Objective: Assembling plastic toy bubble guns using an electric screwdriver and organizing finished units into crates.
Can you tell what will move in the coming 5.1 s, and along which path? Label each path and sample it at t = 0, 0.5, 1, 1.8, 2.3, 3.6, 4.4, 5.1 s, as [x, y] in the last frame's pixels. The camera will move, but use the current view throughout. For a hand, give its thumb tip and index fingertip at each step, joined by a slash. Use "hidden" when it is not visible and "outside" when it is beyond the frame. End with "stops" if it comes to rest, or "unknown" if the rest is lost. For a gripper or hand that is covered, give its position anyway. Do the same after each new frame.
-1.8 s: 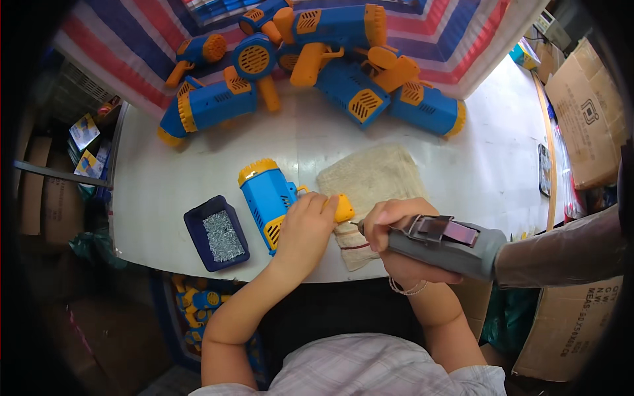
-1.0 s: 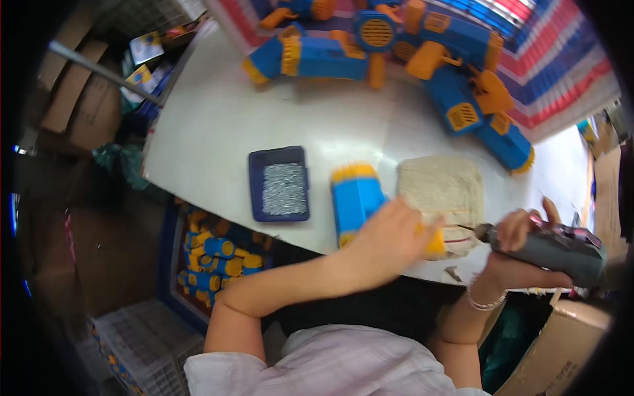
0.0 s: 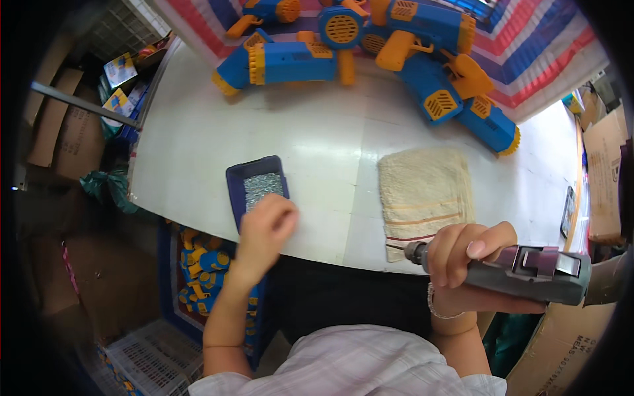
grey electric screwdriver: [510, 272] [532, 283] [540, 284] [512, 265] [500, 261] [515, 277] [539, 279] [519, 256]
blue and orange bubble gun: [423, 26] [423, 26] [419, 20] [368, 180] [369, 182] hidden hidden hidden
blue and orange bubble gun: [430, 89] [430, 89] [430, 89] [430, 89] [430, 89] [430, 89] [430, 100] [362, 208]
left hand: [294, 215]/[293, 214] [395, 231]/[401, 240] [400, 62]/[386, 35] [401, 228]/[416, 203] [406, 221]/[417, 201] [323, 229]/[321, 226] [424, 129]/[443, 102] [355, 224]/[395, 225]
right hand: [549, 310]/[480, 249] [555, 317]/[514, 272] [553, 330]/[524, 259] [521, 301]/[469, 228] [515, 294]/[466, 230] [549, 313]/[484, 257] [558, 315]/[515, 257] [529, 294]/[479, 216]

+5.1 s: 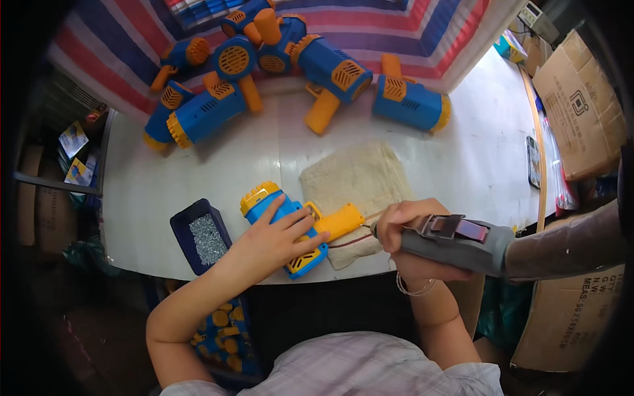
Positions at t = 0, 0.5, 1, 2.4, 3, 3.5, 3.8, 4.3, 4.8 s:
grey electric screwdriver: [451, 244] [433, 237] [480, 213] [430, 281] [483, 260] [462, 262] [436, 249] [453, 242] [482, 261]
blue and orange bubble gun: [287, 230] [288, 229] [217, 352] hidden hidden hidden hidden hidden hidden
blue and orange bubble gun: [333, 71] [333, 71] [333, 71] [333, 71] [328, 71] [270, 209] [274, 208] stops
left hand: [290, 244]/[328, 235] [294, 245]/[325, 235] [228, 374]/[229, 326] [328, 263]/[326, 255] [325, 124]/[308, 110] [339, 234]/[331, 211] [346, 232]/[338, 214] [350, 228]/[345, 209] [358, 223]/[360, 220]
right hand: [473, 282]/[394, 212] [439, 248]/[387, 230] [523, 245]/[453, 155] [472, 300]/[371, 270] [523, 295]/[448, 231] [499, 300]/[418, 234] [461, 291]/[381, 220] [489, 283]/[412, 211] [517, 302]/[449, 230]

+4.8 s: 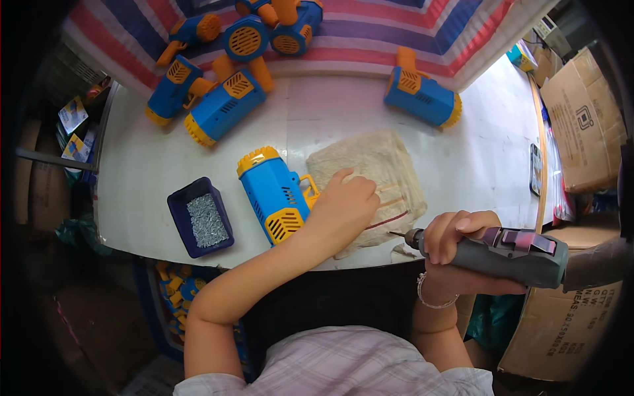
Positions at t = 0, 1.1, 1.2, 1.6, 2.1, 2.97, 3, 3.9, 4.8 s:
grey electric screwdriver: [495, 255] [488, 270] [489, 272] [484, 276] [442, 229] [480, 188] [476, 189] [430, 251] [438, 267]
blue and orange bubble gun: [276, 196] [276, 196] [276, 196] [276, 196] [276, 192] [193, 334] [185, 340] hidden hidden
left hand: [363, 211]/[365, 208] [359, 245]/[359, 237] [360, 246]/[359, 238] [358, 248]/[357, 230] [339, 215]/[335, 196] [234, 330]/[231, 304] [218, 332]/[212, 310] [225, 229]/[218, 225] [307, 246]/[306, 239]
right hand: [525, 298]/[465, 221] [523, 312]/[444, 251] [522, 313]/[444, 254] [512, 317]/[435, 258] [453, 255]/[393, 204] [532, 223]/[462, 133] [530, 223]/[458, 133] [499, 290]/[379, 219] [502, 307]/[386, 243]

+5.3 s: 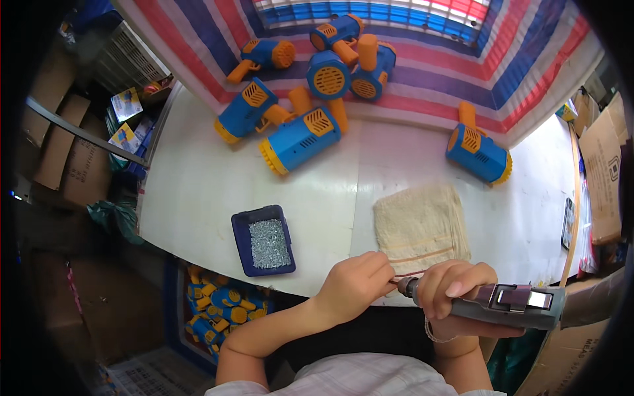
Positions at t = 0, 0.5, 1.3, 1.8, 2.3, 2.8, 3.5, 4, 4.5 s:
grey electric screwdriver: [490, 302] [507, 301] [537, 295] [535, 306] [500, 287] [490, 264] [524, 259] [492, 284] [472, 315]
blue and orange bubble gun: [478, 153] [478, 153] [484, 155] [443, 148] [345, 223] [345, 222] [289, 337] hidden hidden
left hand: [389, 283]/[387, 277] [391, 280]/[393, 270] [472, 149]/[453, 139] [443, 170]/[458, 133] [390, 267]/[410, 228] [400, 245]/[410, 219] [345, 341]/[348, 290] [267, 253]/[265, 246] [361, 284]/[358, 277]
right hand: [527, 330]/[454, 293] [529, 333]/[457, 286] [549, 334]/[519, 270] [549, 339]/[519, 280] [504, 315]/[470, 254] [504, 305]/[458, 239] [553, 288]/[518, 200] [530, 314]/[472, 235] [516, 349]/[438, 298]

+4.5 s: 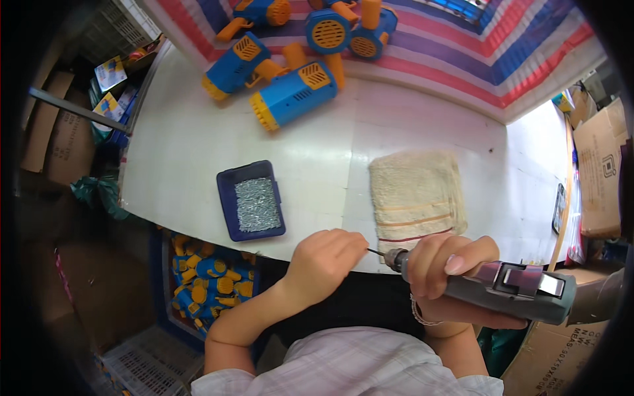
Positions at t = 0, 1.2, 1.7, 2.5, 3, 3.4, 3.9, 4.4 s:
grey electric screwdriver: [490, 284] [518, 252] [505, 231] [529, 233] [508, 258] [501, 278] [513, 273] [518, 264]
blue and orange bubble gun: [294, 95] [347, 218] [313, 259] [251, 325] hidden hidden hidden hidden
left hand: [360, 251]/[357, 244] [341, 232]/[374, 210] unknown
right hand: [531, 323]/[456, 265] [539, 291]/[490, 225] [520, 275]/[468, 203] [561, 263]/[520, 182] [541, 292]/[482, 217] [535, 312]/[458, 255] [494, 257]/[465, 254] [541, 305]/[489, 243]

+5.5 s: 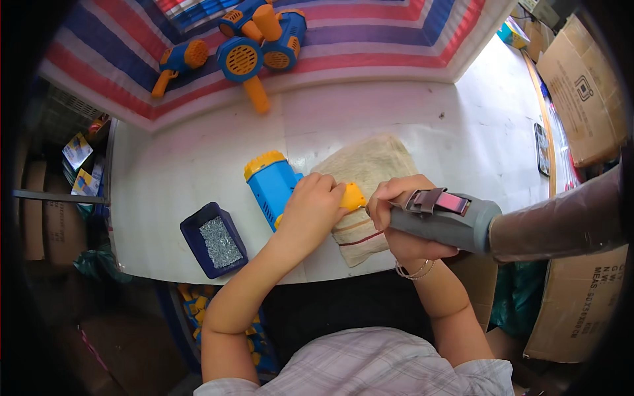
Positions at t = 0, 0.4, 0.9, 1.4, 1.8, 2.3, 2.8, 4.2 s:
grey electric screwdriver: [441, 218] [433, 196] [479, 210] [443, 240] [442, 255] [455, 265] [498, 241] [503, 280]
blue and orange bubble gun: [278, 192] [283, 189] [234, 346] hidden hidden hidden hidden hidden
left hand: [343, 210]/[344, 189] [350, 209]/[348, 185] [291, 342]/[281, 301] [237, 244]/[232, 239] [239, 242]/[235, 241] [339, 249]/[336, 243] [322, 184]/[322, 159] [355, 248]/[360, 244]
right hand: [455, 259]/[381, 189] [471, 232]/[386, 184] [528, 238]/[445, 155] [499, 275]/[394, 215] [508, 288]/[386, 237] [505, 287]/[384, 254] [540, 279]/[446, 224] [550, 311]/[475, 275]

